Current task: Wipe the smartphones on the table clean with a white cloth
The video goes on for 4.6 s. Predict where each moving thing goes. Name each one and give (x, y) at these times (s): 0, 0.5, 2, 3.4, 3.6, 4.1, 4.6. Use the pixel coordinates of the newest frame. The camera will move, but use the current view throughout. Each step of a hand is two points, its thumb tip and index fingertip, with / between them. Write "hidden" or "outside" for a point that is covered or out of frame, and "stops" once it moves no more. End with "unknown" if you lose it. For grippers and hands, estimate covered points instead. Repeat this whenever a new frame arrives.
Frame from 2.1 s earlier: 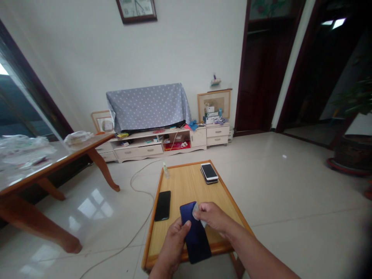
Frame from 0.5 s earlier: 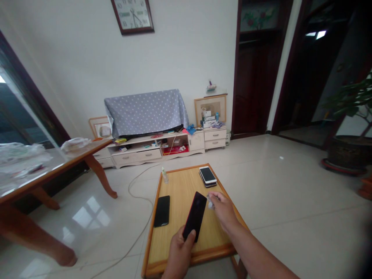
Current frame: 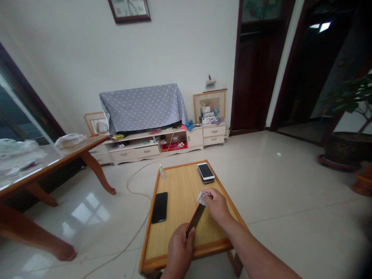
small white cloth: (202, 198) (202, 200) (207, 204) (203, 207) (203, 208) (205, 209) (207, 206)
left hand: (194, 229)/(195, 232) (194, 230)/(195, 235) (189, 237)/(193, 237) (195, 233)/(186, 219) stops
right hand: (204, 194)/(203, 193) (203, 199)/(202, 198) (206, 200)/(207, 203) (207, 206)/(205, 206) (207, 208)/(205, 207) (209, 209)/(205, 209) (211, 205)/(209, 205)

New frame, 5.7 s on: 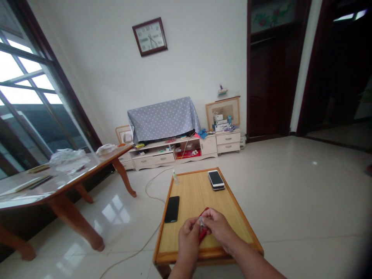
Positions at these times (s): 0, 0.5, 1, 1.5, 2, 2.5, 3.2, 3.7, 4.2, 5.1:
small white cloth: (201, 222) (199, 223) (211, 215) (211, 214) (194, 228) (192, 230) (188, 231) (187, 222) (192, 220) (195, 225)
left hand: (200, 221)/(202, 222) (198, 224)/(199, 226) (196, 233)/(188, 220) (195, 239)/(187, 219) (193, 234)/(189, 225) (190, 233)/(188, 225) (188, 234)/(182, 217) (188, 232)/(185, 220) (191, 233)/(188, 224) (191, 235)/(188, 225)
right hand: (203, 219)/(203, 220) (200, 228)/(196, 226) (211, 214)/(209, 215) (212, 213)/(211, 216) (196, 228)/(194, 232) (196, 235)/(193, 229) (191, 231)/(192, 236) (190, 226)/(191, 223) (196, 226)/(197, 222) (197, 226)/(195, 229)

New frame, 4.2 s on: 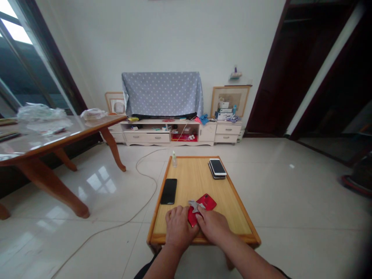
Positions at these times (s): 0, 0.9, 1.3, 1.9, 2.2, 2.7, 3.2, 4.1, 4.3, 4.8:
small white cloth: (195, 206) (198, 212) (198, 214) (207, 206) (196, 214) (204, 200) (199, 202) (194, 211) (206, 201) (207, 209)
right hand: (199, 214)/(199, 209) (200, 214)/(198, 216) (202, 213)/(201, 217) (208, 207)/(207, 211) (201, 210)/(201, 215) (205, 202)/(204, 206) (201, 200)/(200, 205) (197, 208)/(197, 213) (207, 203)/(207, 207) (210, 208)/(210, 212)

